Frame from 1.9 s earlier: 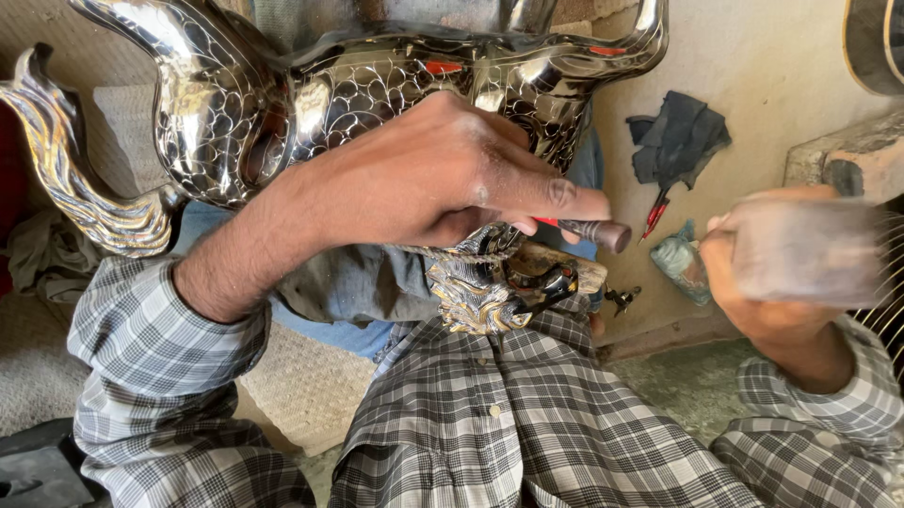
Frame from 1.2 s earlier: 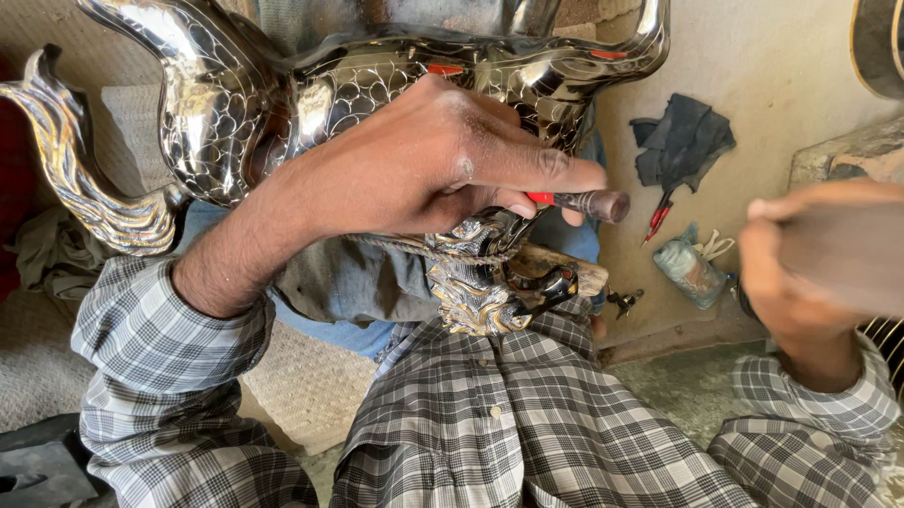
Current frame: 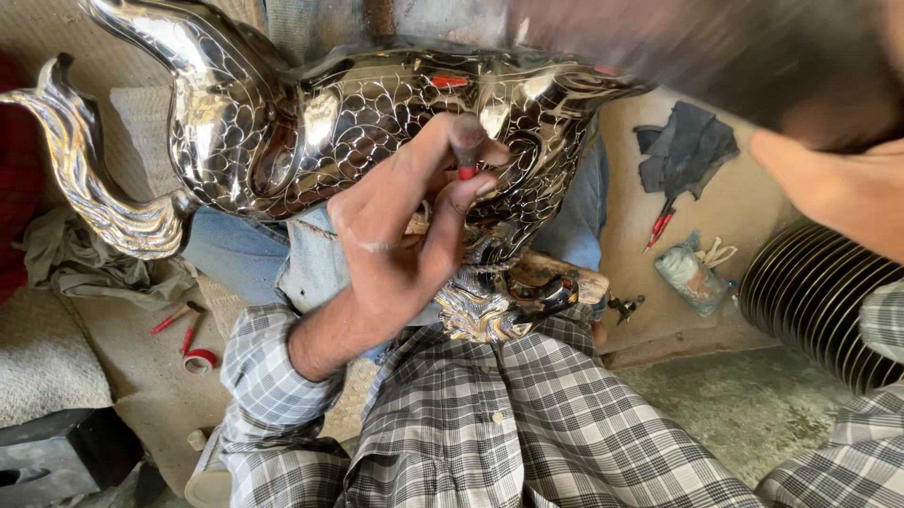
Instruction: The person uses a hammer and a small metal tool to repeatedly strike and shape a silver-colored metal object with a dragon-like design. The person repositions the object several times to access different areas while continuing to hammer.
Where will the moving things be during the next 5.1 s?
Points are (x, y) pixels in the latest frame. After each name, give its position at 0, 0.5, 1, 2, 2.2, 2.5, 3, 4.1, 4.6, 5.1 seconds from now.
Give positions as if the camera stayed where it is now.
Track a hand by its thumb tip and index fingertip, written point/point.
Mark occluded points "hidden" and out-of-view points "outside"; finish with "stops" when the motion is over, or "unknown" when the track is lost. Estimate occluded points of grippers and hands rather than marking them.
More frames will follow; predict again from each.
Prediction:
small metal chisel with red tape: (468, 167) (447, 174) (368, 197) (688, 87) (694, 80) (685, 87) (698, 120) (680, 126) (692, 152) (719, 129)
dark wooden mallet: (734, 63) (511, 81) (675, 105) (765, 215) (772, 250) (790, 275) (745, 176) (773, 207) (723, 197) (812, 187)
left hand: (474, 167)/(470, 117) (466, 179)/(427, 159) (404, 203)/(342, 165) (638, 96)/(720, 77) (627, 84)/(706, 74) (608, 91)/(691, 80) (629, 120)/(728, 95) (615, 124)/(724, 105) (633, 144)/(751, 142) (630, 110)/(744, 94)
right hand: (753, 143)/(756, 118) (698, 128)/(632, 63) (670, 211)/(728, 70) (631, 238)/(693, 207) (677, 234)/(773, 212) (731, 252)/(881, 268) (696, 214)/(831, 212) (663, 222)/(786, 231) (679, 224)/(794, 235) (706, 212)/(818, 194)

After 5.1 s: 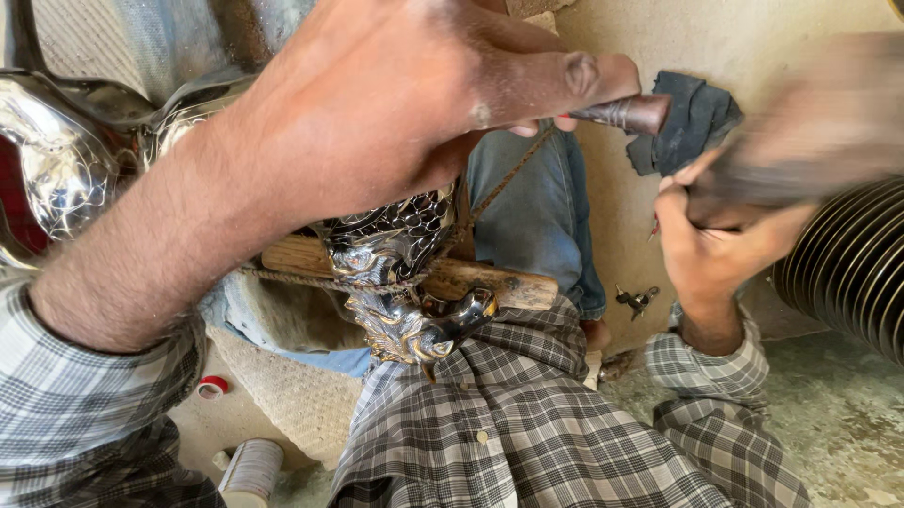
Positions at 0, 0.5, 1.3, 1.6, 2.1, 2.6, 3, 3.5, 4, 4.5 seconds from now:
small metal chisel with red tape: (607, 113) (572, 85) (493, 83) (463, 82) (572, 87) (591, 126) (602, 157) (607, 154) (614, 180) (606, 118)
dark wooden mallet: (798, 141) (827, 109) (648, 55) (728, 44) (780, 89) (791, 143) (801, 196) (766, 183) (858, 256) (769, 121)
left hand: (512, 105)/(620, 71) (445, 95)/(536, 44) (473, 85)/(454, 52) (473, 89)/(448, 56) (512, 94)/(576, 41) (500, 127)/(617, 79) (519, 140)/(644, 114) (541, 167)/(672, 122) (530, 172)/(671, 143) (481, 145)/(612, 65)
right hand: (685, 184)/(801, 150) (751, 161)/(801, 106) (872, 113)/(857, 72) (845, 114)/(836, 42) (753, 153)/(900, 91) (717, 177)/(818, 146) (676, 193)/(775, 161) (680, 209)/(812, 192) (709, 211)/(786, 204) (764, 168)/(894, 104)

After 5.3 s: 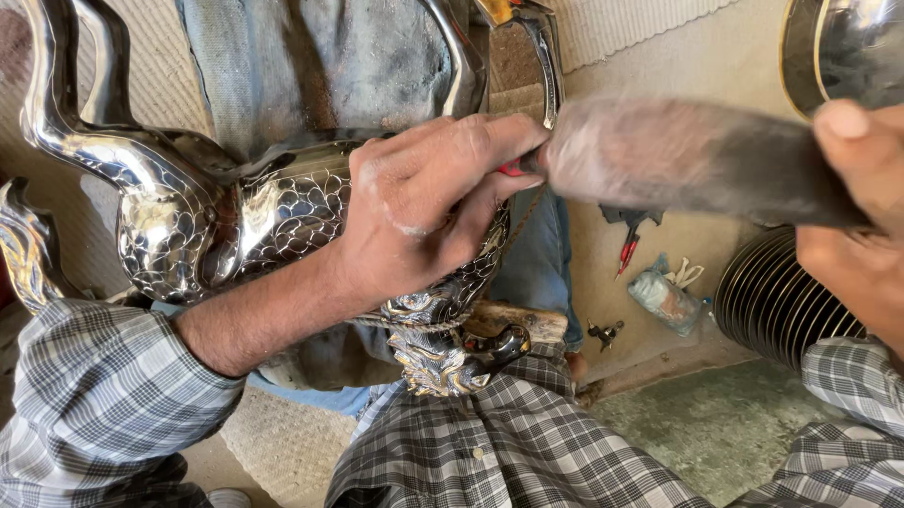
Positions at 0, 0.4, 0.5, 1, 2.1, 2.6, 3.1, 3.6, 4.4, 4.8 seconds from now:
small metal chisel with red tape: (523, 167) (566, 150) (591, 174) (610, 211) (620, 226) (603, 181) (536, 186) (518, 176) (568, 229) (540, 164)
dark wooden mallet: (692, 158) (827, 132) (823, 159) (809, 252) (851, 286) (743, 184) (716, 167) (684, 174) (691, 259) (763, 169)
left hand: (507, 165)/(532, 138) (511, 150)/(593, 117) (521, 173)/(599, 136) (513, 206)/(645, 183) (545, 237)/(646, 207) (527, 194)/(618, 142) (482, 195)/(545, 148) (504, 194)/(550, 133) (486, 213)/(607, 195) (495, 183)/(570, 137)
right hand: (774, 191)/(817, 124) (773, 183)/(804, 130) (770, 193)/(807, 150) (721, 221)/(797, 221) (733, 253)/(790, 238) (753, 229)/(806, 192) (769, 208)/(808, 157) (801, 216)/(799, 149) (752, 252)/(808, 201) (794, 209)/(856, 162)

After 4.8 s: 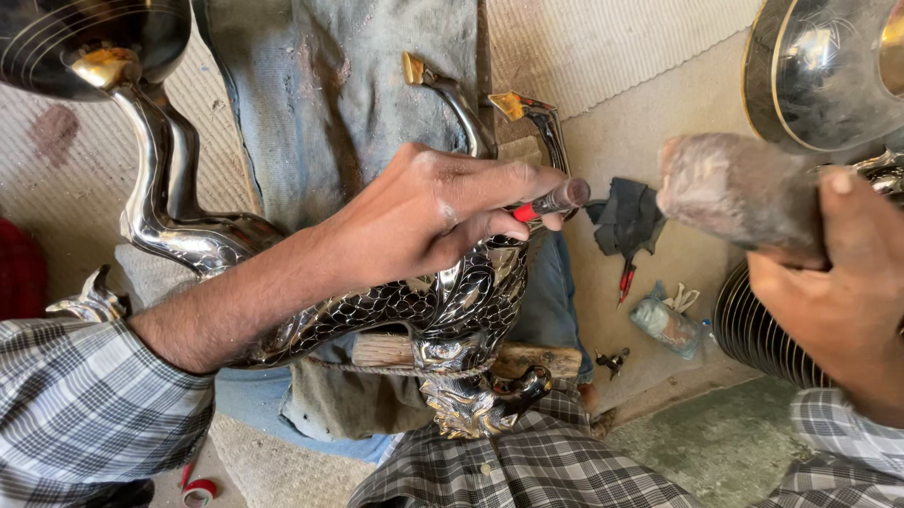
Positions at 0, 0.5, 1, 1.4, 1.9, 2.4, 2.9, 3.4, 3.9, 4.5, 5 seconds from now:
silver dragon-horse statue: (379, 303) (379, 303) (379, 303) (379, 303) (379, 303) (379, 303) (379, 303) (385, 269) (362, 262) (355, 283) (354, 260)
small metal chisel with red tape: (544, 205) (520, 204) (506, 170) (70, 449) hidden hidden hidden (438, 397) (403, 438) (375, 423) (388, 411)
dark wooden mallet: (742, 195) (732, 140) (655, 127) (600, 203) (574, 242) (567, 230) (577, 240) (635, 305) stops
light wooden stick: (501, 358) (501, 358) (501, 358) (501, 358) (501, 358) (501, 358) (501, 358) (514, 359) (569, 364) (581, 219) (583, 212)
thin brown rope: (445, 374) (445, 374) (445, 374) (445, 374) (445, 374) (445, 374) (445, 374) (445, 374) (445, 374) (445, 374) (467, 363)
left hand: (504, 222)/(569, 182) (501, 224)/(525, 200) (506, 189)/(515, 157) (117, 413)/(84, 398) (288, 403)/(296, 382) (297, 400)/(305, 382) (287, 399)/(299, 397) (464, 385)/(462, 371) (423, 390)/(412, 371) (403, 411)/(399, 401) (419, 401)/(418, 389)
right hand: (775, 227)/(821, 187) (785, 210)/(760, 167) (741, 176)/(735, 67) (576, 228)/(609, 183) (566, 233)/(565, 238) (555, 226)/(555, 229) (563, 231)/(564, 232) (534, 329)/(530, 290) (593, 343)/(598, 305) (574, 242)/(594, 220) (492, 281)/(496, 264)

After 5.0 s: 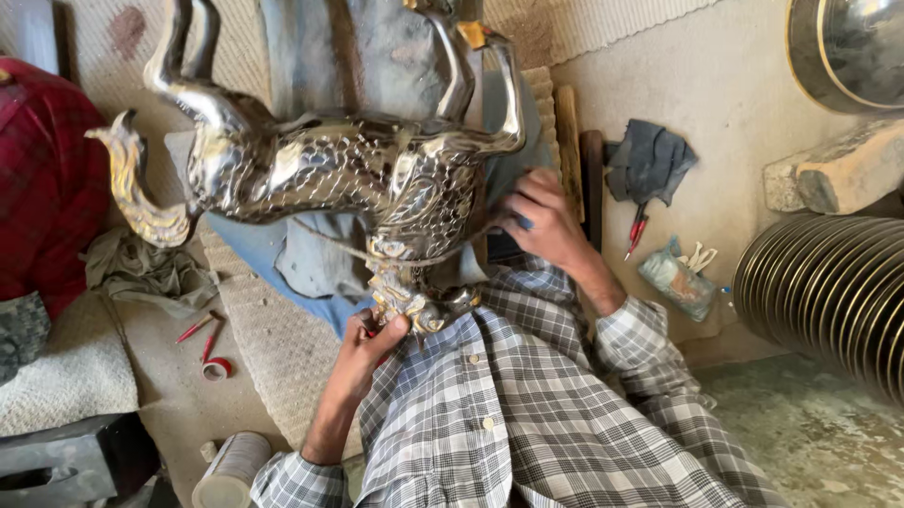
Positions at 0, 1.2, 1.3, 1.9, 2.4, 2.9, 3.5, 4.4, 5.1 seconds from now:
silver dragon-horse statue: (339, 169) (384, 248) stops
small metal chisel with red tape: (370, 330) (493, 206) (506, 185) (532, 205) (535, 235) (535, 242) (534, 240) (443, 177) (462, 197)
dark wooden mallet: (593, 186) (594, 185) (598, 188) (747, 244) (774, 342) (778, 340) (688, 260) (630, 172) (561, 148)
thin brown rope: (410, 262) (432, 272) stops
left hand: (398, 325)/(404, 317) (480, 221)/(503, 198) (501, 210)/(519, 178) (511, 221)/(551, 195) (497, 229)/(552, 219) (495, 237)/(556, 230) (488, 237)/(555, 224) (466, 201)/(440, 152) (438, 237)/(428, 218)
right hand: (489, 222)/(494, 204) (579, 235)/(606, 206) (592, 232)/(610, 206) (652, 298)/(691, 252) (693, 326)/(773, 309) (698, 320)/(805, 325) (656, 289)/(704, 265) (638, 241)/(686, 190) (660, 213)/(586, 164)

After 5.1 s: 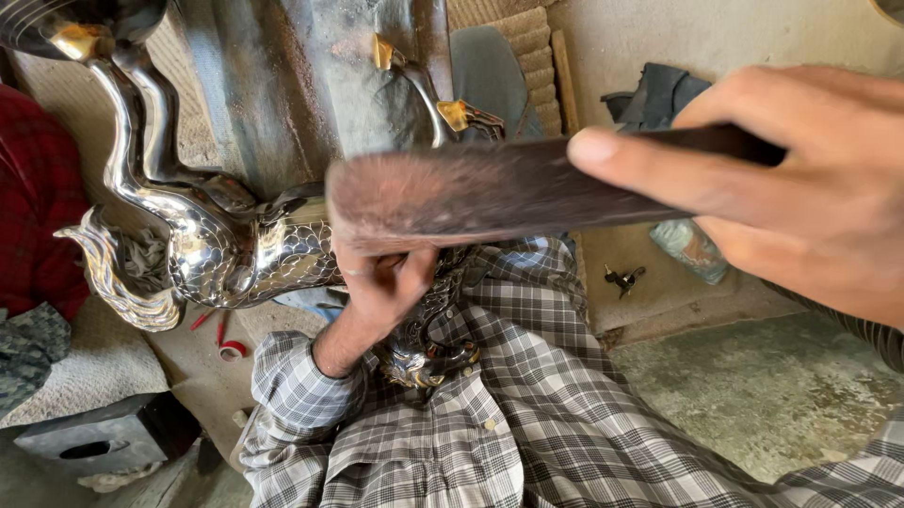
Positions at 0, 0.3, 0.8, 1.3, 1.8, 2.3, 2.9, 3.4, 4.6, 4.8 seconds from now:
small metal chisel with red tape: (444, 189) (454, 199) (505, 207) (537, 213) (535, 246) (472, 185) (417, 215) (467, 203) (536, 213) (540, 217)
dark wooden mallet: (544, 186) (638, 99) (636, 188) (643, 241) (641, 265) (637, 216) (587, 123) (594, 164) (629, 233) (683, 222)
left hand: (426, 225)/(411, 207) (465, 218)/(456, 188) (468, 204)/(519, 183) (485, 212)/(549, 204) (478, 230)/(551, 232) (475, 198)/(495, 169) (444, 229)/(412, 207) (471, 214)/(467, 170) (490, 214)/(546, 201) (491, 217)/(555, 200)
right hand: (687, 193)/(588, 159) (730, 179)/(723, 85) (701, 229)/(714, 171) (629, 270)/(687, 231) (652, 264)/(672, 263) (639, 249)/(681, 201) (662, 179)/(675, 118) (694, 199)/(645, 135) (615, 288)/(665, 243) (618, 295)/(695, 234)

